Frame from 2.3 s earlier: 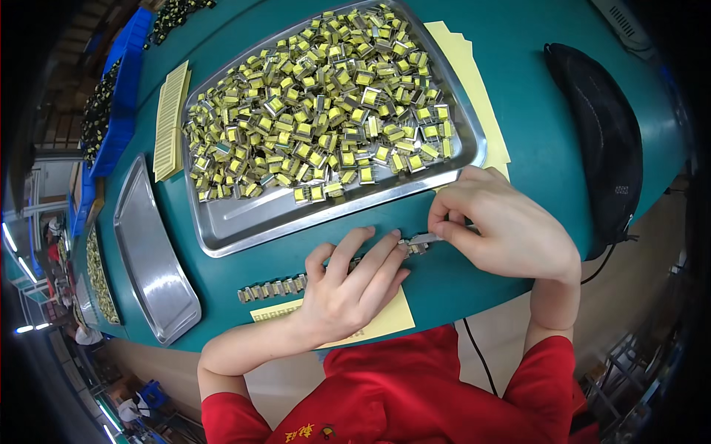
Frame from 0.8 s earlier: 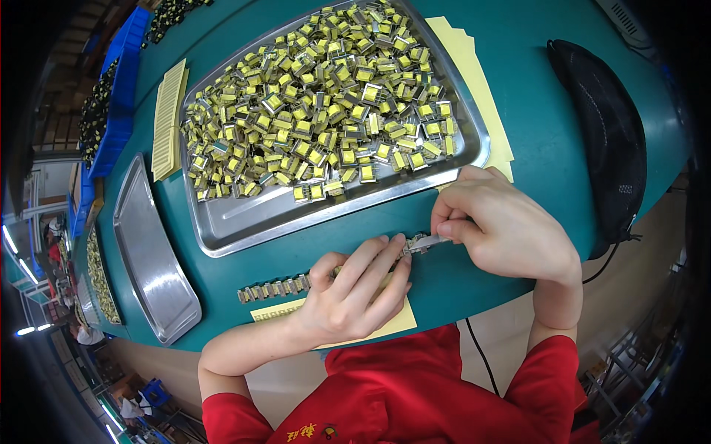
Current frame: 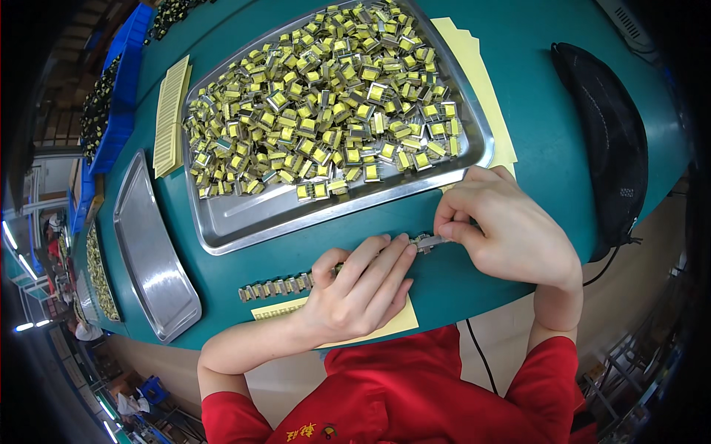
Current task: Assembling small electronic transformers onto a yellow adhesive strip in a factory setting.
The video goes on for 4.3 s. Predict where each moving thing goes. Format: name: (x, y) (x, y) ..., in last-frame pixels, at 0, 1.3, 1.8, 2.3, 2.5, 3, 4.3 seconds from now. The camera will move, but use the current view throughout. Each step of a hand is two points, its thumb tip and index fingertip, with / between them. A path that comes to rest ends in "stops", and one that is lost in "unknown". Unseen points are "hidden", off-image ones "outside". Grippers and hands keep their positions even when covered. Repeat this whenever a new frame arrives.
thin metal blade: (434, 241) (445, 235) (444, 234) (446, 233) (445, 233) (444, 232) (497, 256)
right hand: (455, 229)/(451, 230) (466, 222)/(464, 223) (466, 220)/(464, 221) (469, 221)/(464, 221) (469, 221)/(464, 221) (466, 215)/(464, 216) (369, 203)/(367, 160)

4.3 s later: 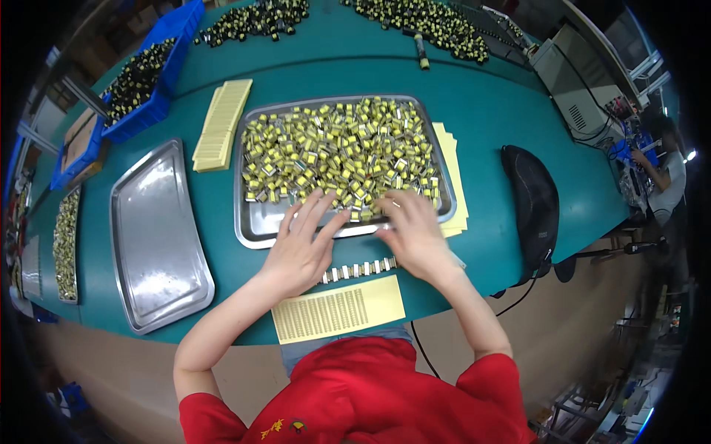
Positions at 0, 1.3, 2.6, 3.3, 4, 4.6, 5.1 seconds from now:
bunch of small yellow transformers: (347, 271) (347, 271) (347, 271) (352, 266) (339, 252) (207, 255) (155, 267)
left hand: (324, 246)/(343, 210) (297, 239)/(308, 206) (320, 275)/(305, 247) (333, 283)/(321, 249) (330, 270)/(326, 250) (203, 270)/(196, 253) (156, 272)/(148, 264)
right hand: (378, 232)/(383, 204) (304, 261)/(299, 224) (375, 259)/(380, 242) (381, 270)/(386, 233) (351, 257)/(348, 239) (220, 258)/(212, 242) (161, 263)/(163, 254)

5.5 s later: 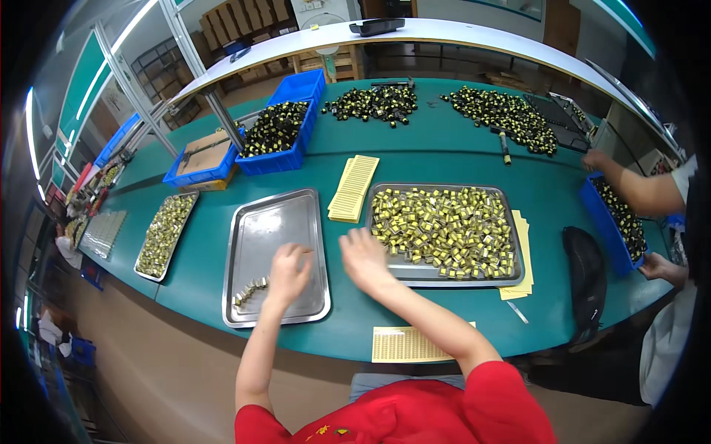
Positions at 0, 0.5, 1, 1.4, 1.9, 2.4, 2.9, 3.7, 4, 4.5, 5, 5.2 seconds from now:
small yellow transformer: hidden hidden (386, 297) (391, 306) (393, 311) (381, 314) stops
small yellow transformer: hidden hidden (415, 285) (416, 301) (413, 308) (404, 310) (399, 314) (387, 319) stops
small yellow transformer: hidden hidden hidden hidden hidden hidden hidden hidden hidden hidden (384, 249) (392, 279)
small yellow transformer: hidden hidden hidden hidden hidden hidden hidden hidden hidden hidden (413, 272) (419, 288)
left hand: (309, 256)/(308, 249) (392, 256)/(390, 247) (381, 303)/(384, 294) (380, 307)/(389, 301) (382, 313)/(393, 307) (376, 323)/(377, 311) (372, 327)/(374, 313) (377, 329)/(379, 312) (377, 328)/(380, 309) (378, 266)/(375, 252) (383, 255)/(382, 245) (389, 287)/(386, 267)
right hand: (349, 254)/(347, 247) (410, 264)/(405, 254) (411, 296)/(412, 280) (413, 313)/(409, 299) (415, 318)/(412, 303) (405, 320)/(403, 308) (397, 325)/(393, 312) (388, 330)/(387, 314) (387, 330)/(385, 312) (424, 270)/(415, 256) (417, 279)/(414, 268) (419, 295)/(421, 282)

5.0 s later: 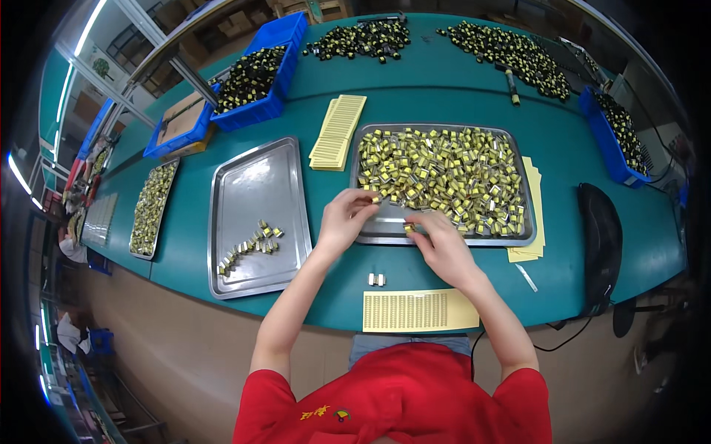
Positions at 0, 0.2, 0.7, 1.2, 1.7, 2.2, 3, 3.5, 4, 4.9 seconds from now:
small yellow transformer: (375, 200) (384, 235) (391, 269) (389, 275) stops
small yellow transformer: (409, 228) (415, 247) (415, 269) (409, 273) (406, 281) (399, 283) stops
small yellow transformer: hidden hidden hidden hidden hidden hidden hidden (410, 215) (406, 271) (410, 283)
small yellow transformer: hidden hidden hidden hidden hidden hidden hidden (430, 214) (435, 263) (419, 282)
left hand: (374, 206)/(373, 195) (381, 245)/(377, 222) (385, 279)/(388, 263) (384, 285)/(387, 266) (384, 288)/(394, 269) (385, 291)/(397, 268) (402, 212)/(411, 198) (411, 223)/(414, 207) (404, 278)/(411, 262) (402, 294)/(412, 271)
right hand: (413, 234)/(410, 222) (415, 255)/(418, 240) (413, 277)/(413, 262) (410, 283)/(411, 268) (403, 290)/(406, 274) (399, 294)/(402, 277) (423, 206)/(431, 195) (434, 216)/(432, 215) (439, 263)/(431, 259) (415, 293)/(421, 276)

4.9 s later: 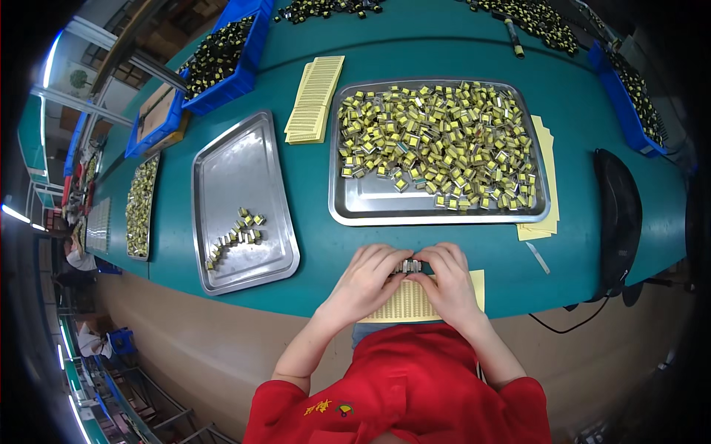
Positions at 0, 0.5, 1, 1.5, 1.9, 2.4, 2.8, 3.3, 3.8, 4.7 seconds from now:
small yellow transformer: hidden hidden (404, 199) (411, 246) (421, 255) (427, 265) (428, 264) (426, 261) (426, 261) hidden
small yellow transformer: hidden hidden (417, 192) (433, 248) (442, 255) (441, 264) (438, 263) (438, 260) (437, 257) hidden
left hand: (399, 278)/(408, 253) (391, 207)/(400, 189) (398, 206)/(402, 193) (405, 255)/(413, 230) (417, 268)/(422, 241) (423, 275)/(428, 254) (423, 276)/(428, 256) (408, 250)/(407, 224) (380, 167)/(383, 158) (396, 259)/(402, 241)
right hand: (414, 275)/(419, 257) (423, 214)/(426, 195) (425, 198)/(424, 185) (438, 247)/(426, 234) (444, 257)/(437, 243) (438, 274)/(443, 255) (433, 277)/(439, 257) (437, 260)/(440, 234) (396, 179)/(392, 170) (448, 256)/(435, 252)

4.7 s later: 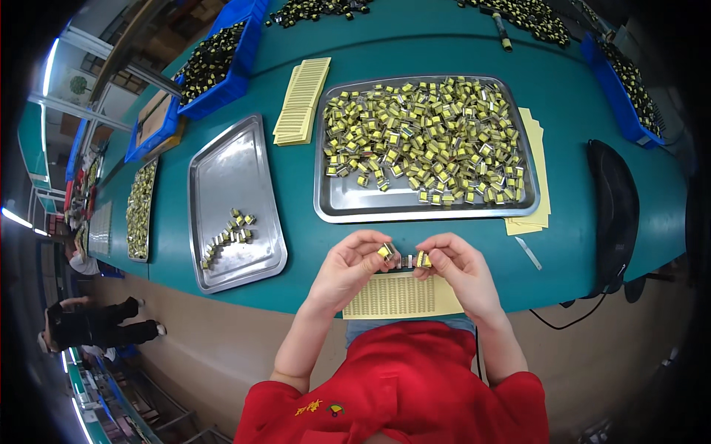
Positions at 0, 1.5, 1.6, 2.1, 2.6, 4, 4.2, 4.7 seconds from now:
small yellow transformer: (386, 252) (424, 258) (427, 257) (429, 260) (430, 259) hidden hidden hidden
small yellow transformer: (423, 260) (448, 263) (448, 260) (443, 259) (440, 258) hidden hidden hidden
small yellow transformer: hidden hidden hidden hidden hidden (434, 245) (446, 251) (452, 258)
left hand: (378, 255)/(385, 237) (418, 269)/(416, 244) (420, 269)/(421, 245) (426, 270)/(432, 248) (428, 271)/(432, 248) (432, 258)/(435, 232) (442, 264)/(444, 234) (448, 266)/(452, 248)
right hand: (431, 251)/(418, 248) (446, 279)/(450, 245) (450, 273)/(450, 240) (447, 268)/(439, 232) (443, 269)/(434, 232) (468, 245)/(458, 231) (475, 249)/(473, 239) (465, 257)/(467, 248)

